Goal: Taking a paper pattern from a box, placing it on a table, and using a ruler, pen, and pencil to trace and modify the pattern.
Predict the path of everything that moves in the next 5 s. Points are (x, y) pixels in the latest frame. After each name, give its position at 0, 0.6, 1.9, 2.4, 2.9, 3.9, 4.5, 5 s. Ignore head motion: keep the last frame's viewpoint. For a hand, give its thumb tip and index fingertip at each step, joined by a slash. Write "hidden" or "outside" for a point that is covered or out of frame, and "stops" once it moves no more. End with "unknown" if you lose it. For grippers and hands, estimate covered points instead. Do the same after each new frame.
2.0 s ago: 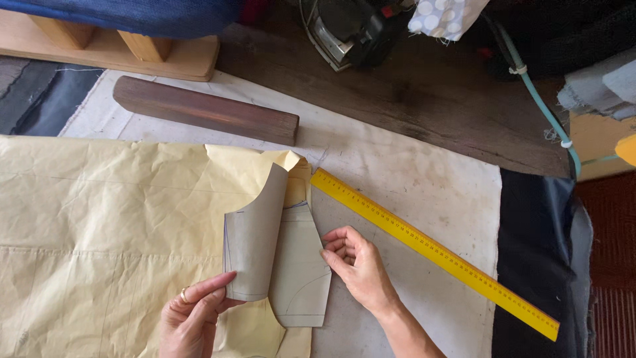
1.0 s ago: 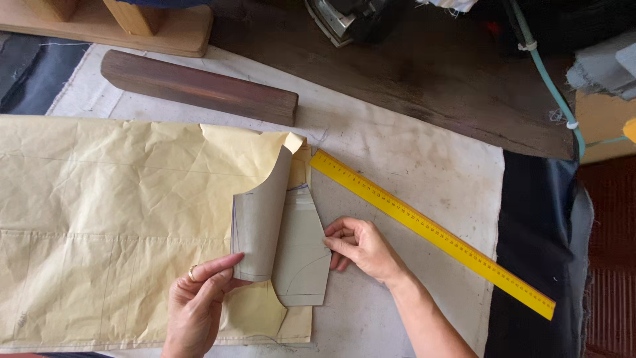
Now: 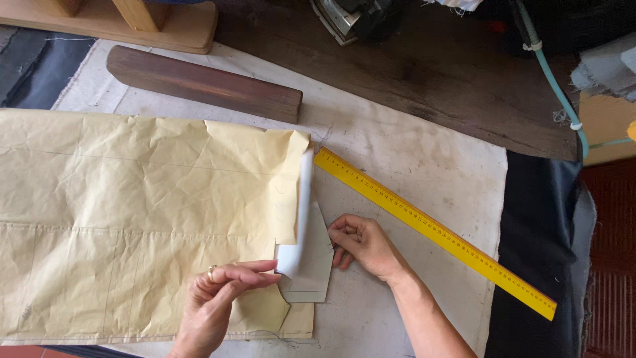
yellow ruler: (435, 234) (435, 234) (440, 230) (294, 294) (176, 266) (17, 200) (30, 213) (30, 213)
grey and white bodice pattern piece: (296, 224) (320, 219) (317, 214) (317, 214) (317, 214) (312, 227) (318, 212) (288, 216)
large yellow paper envelope: (121, 229) (121, 229) (121, 229) (121, 229) (121, 229) (121, 229) (121, 229) (85, 224)
left hand: (247, 276)/(257, 281) (286, 275)/(294, 253) (282, 293)/(282, 261) (248, 276)/(258, 249) (147, 344)/(123, 333) (98, 280)/(29, 264) (259, 278)/(274, 226) (232, 276)/(237, 239)
right hand: (330, 234)/(331, 239) (329, 230)/(326, 225) (415, 225)/(430, 212) (329, 265)/(334, 263) (371, 229)/(364, 223) (312, 241)/(309, 231) (308, 241)/(306, 230) (308, 238)/(305, 227)

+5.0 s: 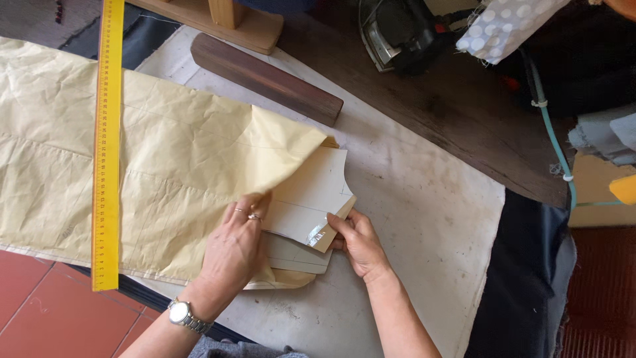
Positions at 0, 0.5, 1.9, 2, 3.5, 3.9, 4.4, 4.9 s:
grey and white bodice pattern piece: (308, 199) (311, 195) (335, 213) (335, 213) (423, 236) (420, 228) (437, 210) (263, 139)
large yellow paper envelope: (129, 169) (129, 167) (126, 171) (126, 170) (137, 173) (108, 167) stops
left hand: (256, 233)/(267, 203) (260, 233)/(258, 182) (266, 239)/(267, 213) (268, 240)/(267, 217) (280, 242)/(281, 206) (330, 276)/(368, 247) (384, 239)/(416, 221) (255, 226)/(247, 217)
right hand: (327, 215)/(324, 208) (352, 220)/(350, 224) (430, 245)/(419, 242) (425, 242)/(410, 241) (597, 302)/(609, 283) (574, 292)/(579, 274) outside (452, 238)/(434, 236)

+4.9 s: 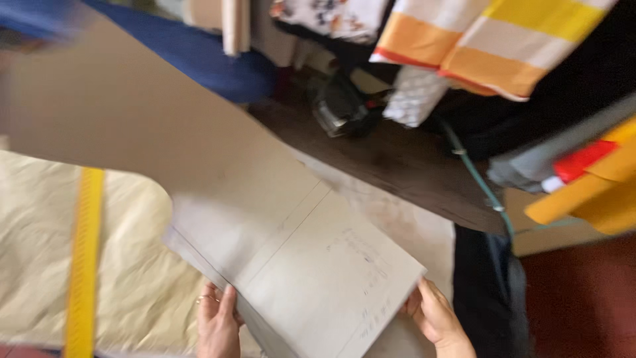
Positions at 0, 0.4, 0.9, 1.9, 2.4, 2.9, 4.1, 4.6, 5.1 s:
grey and white bodice pattern piece: (234, 204) (233, 237) (239, 234) (282, 254) (289, 260) (288, 262) (298, 262) stops
left hand: (229, 287)/(221, 279) (220, 290)/(214, 286) (188, 277)/(174, 270) (166, 271)/(165, 260) (161, 262)/(151, 246) (236, 294)/(224, 259) (183, 279)/(181, 251) stops
right hand: (413, 275)/(397, 275) (360, 287)/(355, 281) (369, 282)/(363, 282) unknown

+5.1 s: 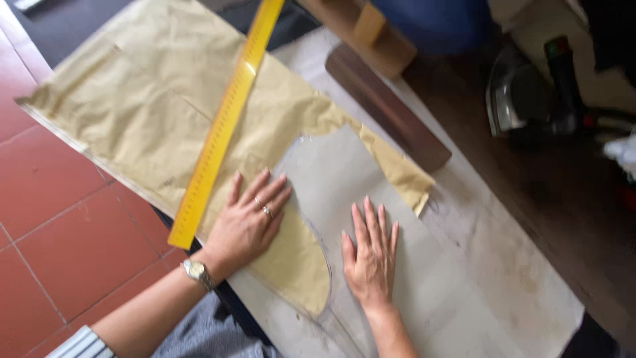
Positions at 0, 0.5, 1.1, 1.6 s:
left hand: (282, 214)/(291, 189) (278, 221)/(291, 204) stops

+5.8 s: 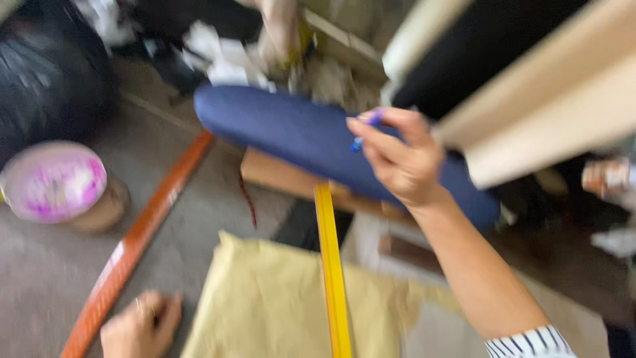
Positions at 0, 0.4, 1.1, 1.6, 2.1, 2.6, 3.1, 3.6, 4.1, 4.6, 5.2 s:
yellow ruler: (335, 293) (335, 293) (330, 345) (298, 328) (314, 302) (316, 293) (326, 298) (338, 297) (344, 309) stops
grey and white bodice pattern piece: (452, 336) (452, 336) (452, 336) (452, 336) (452, 336) outside (507, 352) outside stops
blue ballpoint pen: (366, 130) (519, 346) outside outside outside (525, 337) (518, 298) outside outside outside outside
left hand: (178, 302)/(163, 312) (303, 324)/(307, 317) (352, 303)/(337, 267) (316, 321)/(315, 314) (360, 290)/(340, 290) (348, 288)/(326, 289) (355, 288)/(347, 285) (362, 285)/(349, 283) (401, 322)/(392, 273) outside/(419, 294) outside/(424, 304)
right hand: (371, 131)/(354, 123) (533, 332)/(532, 313) outside/(498, 357) outside (446, 352)/(435, 346) (515, 324)/(512, 312) (502, 282)/(508, 282) outside outside outside outside

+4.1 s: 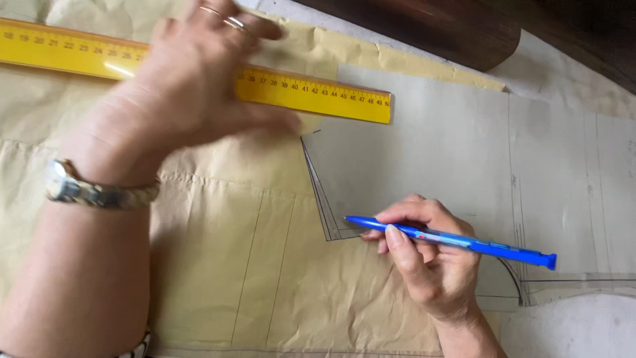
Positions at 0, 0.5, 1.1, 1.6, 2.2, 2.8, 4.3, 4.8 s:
yellow ruler: (114, 58) (114, 58) (114, 58) (114, 58) (116, 71) (95, 51) stops
blue ballpoint pen: (449, 240) (441, 238) (446, 255) (396, 270) (402, 236) (407, 245) (403, 244) (402, 244)
left hand: (298, 126)/(278, 34) (328, 214)/(347, 87) (320, 219)/(356, 105) (312, 190)/(341, 85) (298, 133)/(301, 92) (341, 197)/(315, 232) (334, 221)/(332, 245) (341, 218)/(329, 243)
right hand: (391, 228)/(380, 221) (383, 227)/(373, 220) (395, 233)/(372, 220) (364, 248)/(346, 254) (351, 240)/(363, 204) (364, 225)/(370, 213) (361, 228)/(363, 210) (358, 228)/(362, 208)

